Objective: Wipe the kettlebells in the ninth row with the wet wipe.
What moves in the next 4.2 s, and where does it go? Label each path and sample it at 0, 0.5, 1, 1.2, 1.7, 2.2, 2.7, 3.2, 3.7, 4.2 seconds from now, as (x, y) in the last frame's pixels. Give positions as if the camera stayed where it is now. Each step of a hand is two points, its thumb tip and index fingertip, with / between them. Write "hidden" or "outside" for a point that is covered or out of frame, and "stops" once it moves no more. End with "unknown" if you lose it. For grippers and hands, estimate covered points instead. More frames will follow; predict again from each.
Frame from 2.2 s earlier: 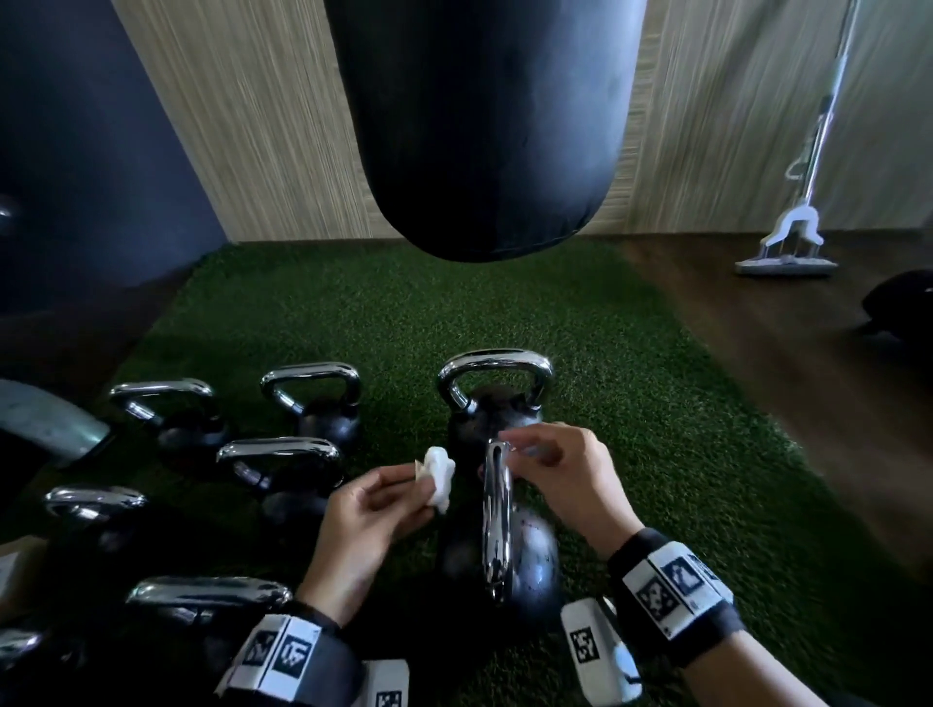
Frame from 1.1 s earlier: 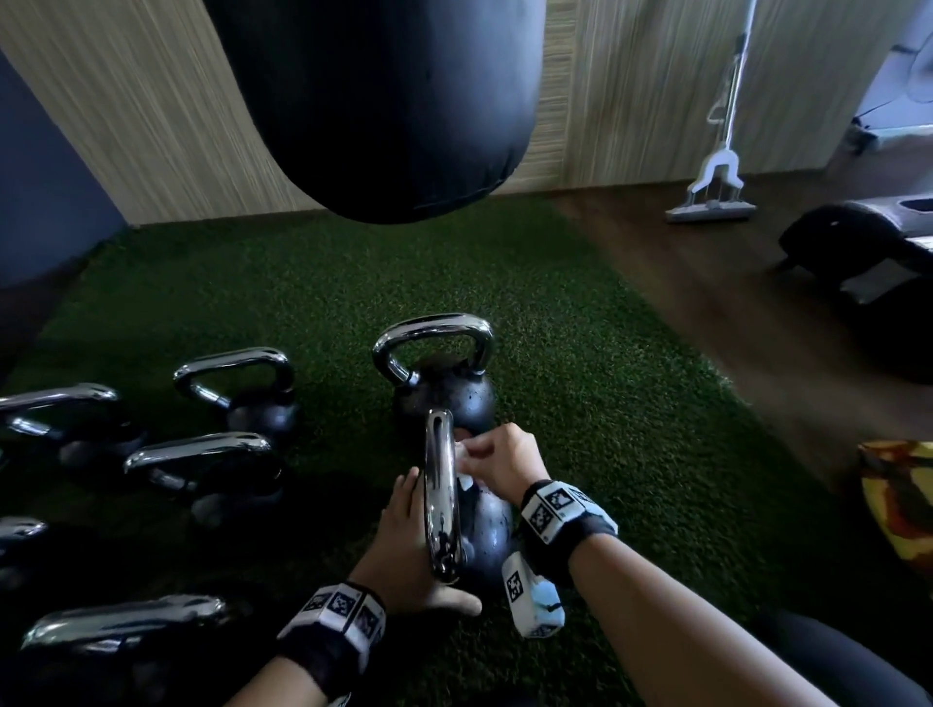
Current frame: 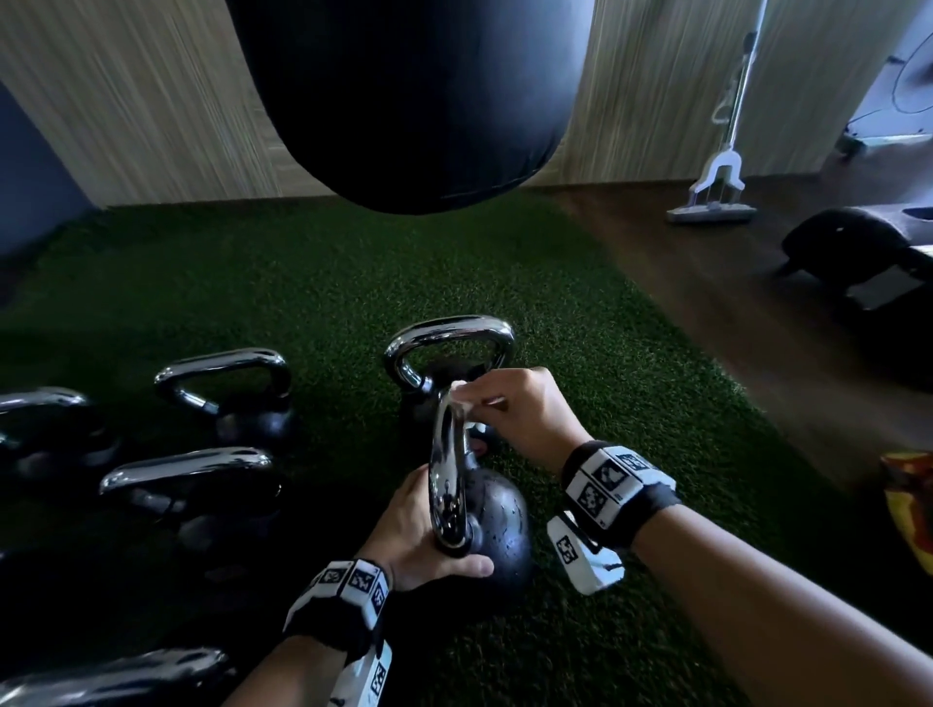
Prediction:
white wet wipe: (458, 391) (457, 469) (483, 551) (478, 529) (479, 521) (480, 513) (483, 459) hidden hidden hidden
black kettlebell with chrome handle: (469, 507) (465, 510) (458, 508) (466, 521) (462, 547) (461, 545) (464, 544) (465, 543) (470, 535) (477, 531)
left hand: (492, 569)/(455, 463) (491, 565)/(470, 463) (489, 569)/(472, 495) (491, 592)/(463, 488) (493, 626)/(456, 497) (493, 627)/(472, 495) (491, 630)/(461, 491) (495, 627)/(460, 485) (501, 632)/(474, 486) (428, 612)/(437, 484)
right hand: (465, 415)/(457, 392) (459, 483)/(452, 454) (466, 544)/(467, 519) (481, 532)/(464, 508) (491, 551)/(496, 570) (480, 515)/(458, 504) (477, 477)/(473, 463) (479, 457)/(485, 463) (480, 471)/(489, 474) (485, 462)/(448, 424)

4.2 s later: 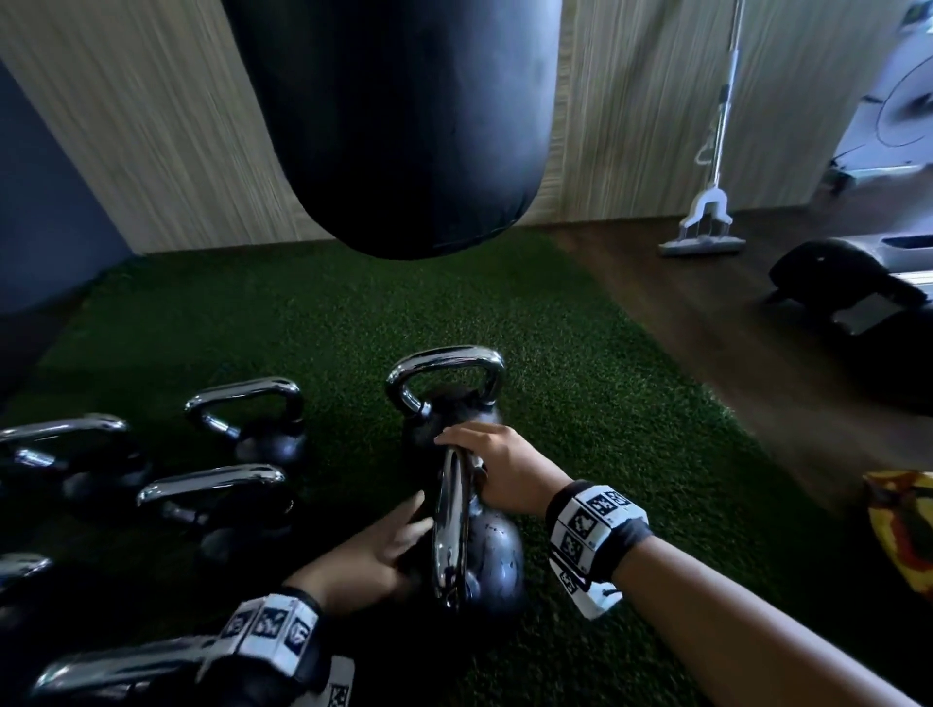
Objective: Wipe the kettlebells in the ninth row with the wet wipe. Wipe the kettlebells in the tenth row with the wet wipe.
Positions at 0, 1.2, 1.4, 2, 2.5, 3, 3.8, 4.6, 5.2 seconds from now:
white wet wipe: hidden (563, 527) (564, 523) (529, 408) (524, 379) (495, 338) (455, 343) (490, 353) (501, 396)
black kettlebell with chrome handle: (448, 402) (448, 402) (448, 402) (448, 402) (448, 402) (439, 403) (432, 395) (429, 376) (424, 363)
left hand: (416, 611)/(428, 498) (443, 555)/(420, 506) (430, 545)/(399, 524) (385, 465)/(403, 441) (396, 441)/(377, 412) (445, 423)/(423, 422) (443, 419)/(429, 420) (443, 417)/(430, 415) (443, 413)/(429, 404)
right hand: (470, 476)/(437, 442) (539, 519)/(529, 500) (537, 522)/(537, 503) (511, 411)/(514, 397) (527, 395)/(512, 372) (487, 356)/(480, 328) (459, 344)/(448, 331) (486, 353)/(480, 344) (500, 400)/(494, 385)

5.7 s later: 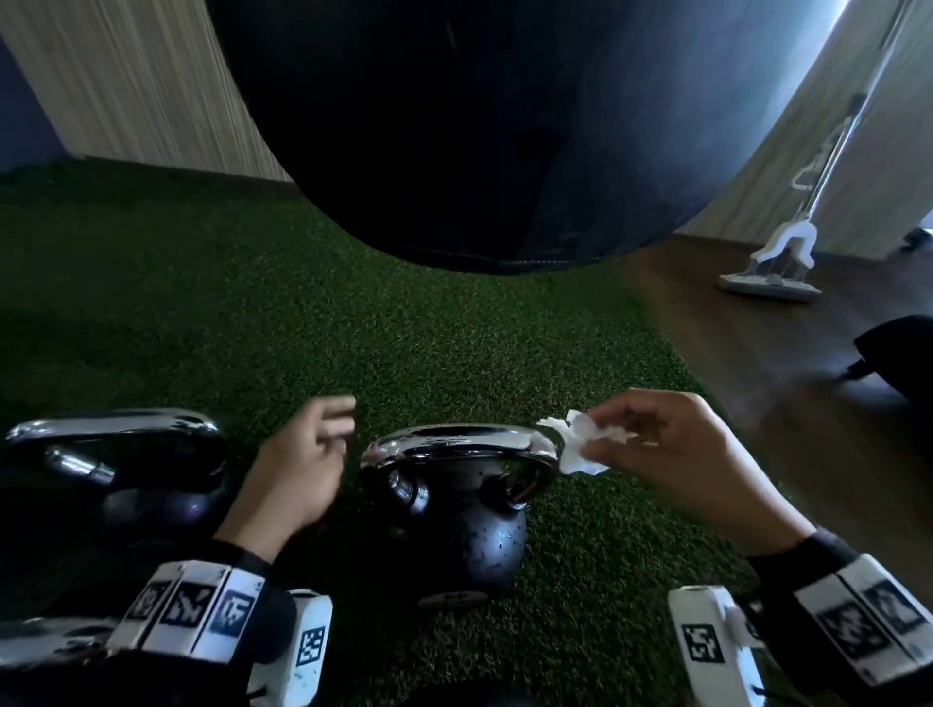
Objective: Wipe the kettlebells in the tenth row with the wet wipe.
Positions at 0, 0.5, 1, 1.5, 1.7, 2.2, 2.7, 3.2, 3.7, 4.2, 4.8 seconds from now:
white wet wipe: (582, 442) (507, 486) (450, 422) (466, 464) (481, 462) (384, 461) (369, 503) (372, 502) (429, 430) (447, 436) (454, 422)
left hand: (345, 444)/(366, 403) (491, 435)/(516, 436) (440, 408)/(455, 379) (464, 421)/(475, 427) (483, 436)/(490, 436) (365, 443)/(379, 420) (363, 503)/(390, 491) (393, 503)/(388, 534) (441, 438)/(417, 478) (451, 416)/(434, 466) (460, 411)/(472, 423)
right hand: (581, 453)/(581, 429) (507, 477)/(533, 430) (550, 482)/(546, 429) (499, 500)/(508, 472) (496, 502)/(510, 473) (500, 500)/(513, 476) (494, 504)/(511, 476) (503, 527)/(505, 481) (566, 589)/(500, 565) (480, 538)/(480, 469) (483, 533)/(485, 471)

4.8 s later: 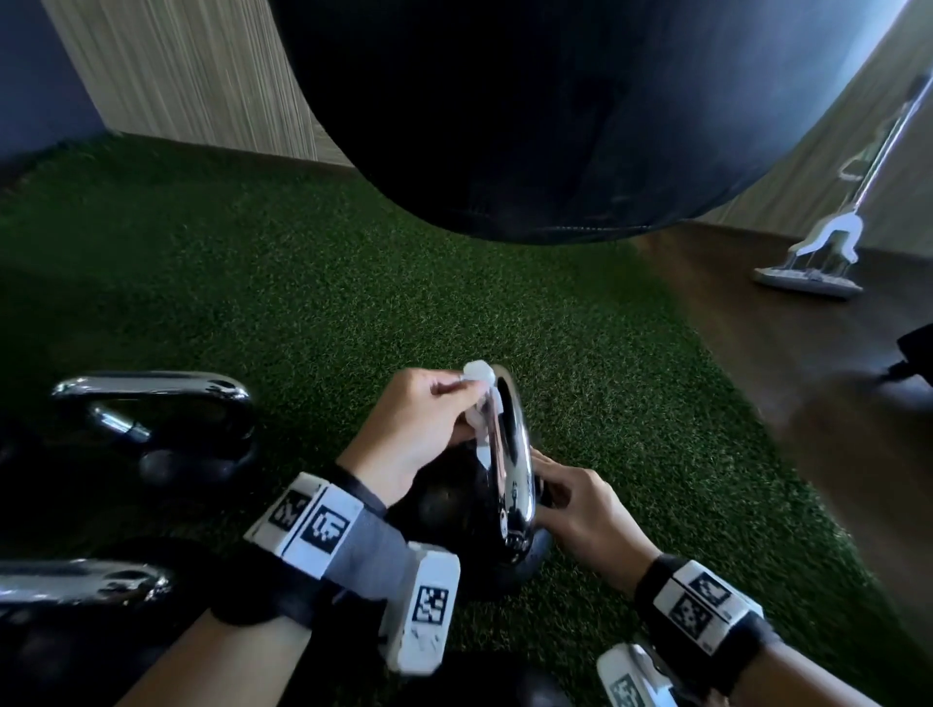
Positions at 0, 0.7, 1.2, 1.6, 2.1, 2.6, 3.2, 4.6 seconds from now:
white wet wipe: (480, 398) (484, 543) (478, 543) (457, 446) (504, 434) (573, 439) (526, 446) (505, 457)
left hand: (486, 388)/(498, 400) (492, 543)/(502, 523) (495, 559)/(505, 535) (450, 454)/(456, 419) (474, 465)/(446, 375) (539, 551)/(478, 419) (483, 572)/(511, 433) (483, 585)/(503, 444)
right hand: (504, 510)/(507, 451) (509, 514)/(508, 454) (509, 514)/(511, 457) (541, 394)/(517, 377) (523, 442)/(512, 411) (590, 452)/(581, 411) (521, 446)/(532, 432) (506, 467)/(517, 455)

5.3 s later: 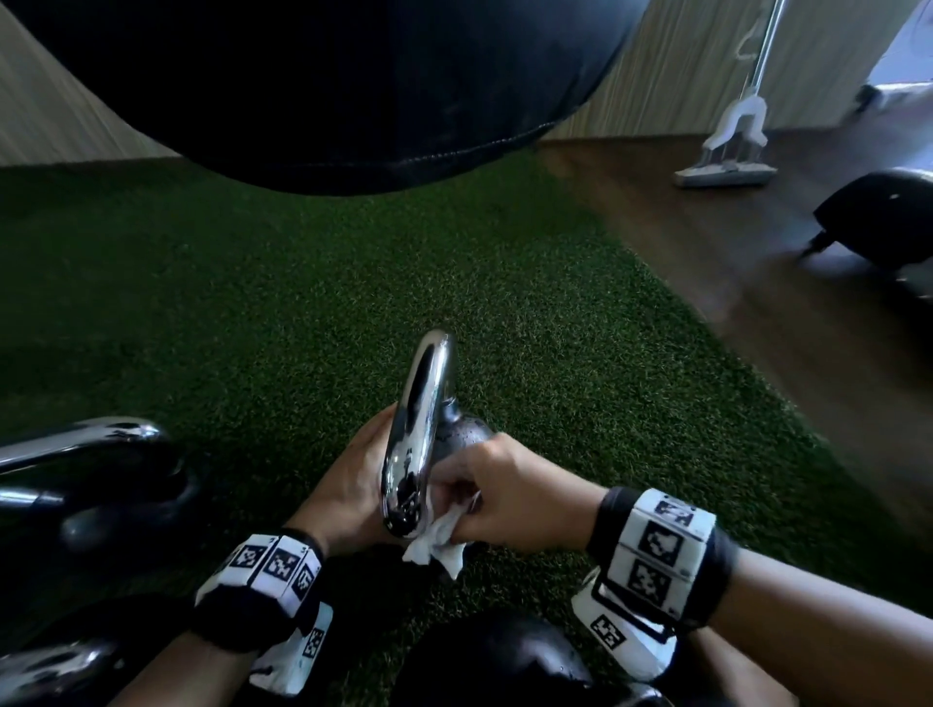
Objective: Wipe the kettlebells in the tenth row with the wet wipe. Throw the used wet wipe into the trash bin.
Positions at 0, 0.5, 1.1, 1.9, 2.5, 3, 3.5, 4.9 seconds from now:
white wet wipe: (439, 541) (438, 503) (430, 429) (458, 375) (476, 341) (477, 349) (478, 357) hidden
left hand: (456, 505)/(443, 417) (452, 551)/(444, 415) (448, 553)/(426, 416) (453, 559)/(435, 410) (366, 534)/(401, 403) (433, 477)/(440, 370) (398, 446)/(410, 369) unknown
right hand: (443, 533)/(443, 521) (438, 490)/(417, 483) (439, 440)/(440, 434) (444, 379)/(452, 380) (479, 339)/(485, 324) (436, 361)/(414, 346) (490, 406)/(481, 355) unknown

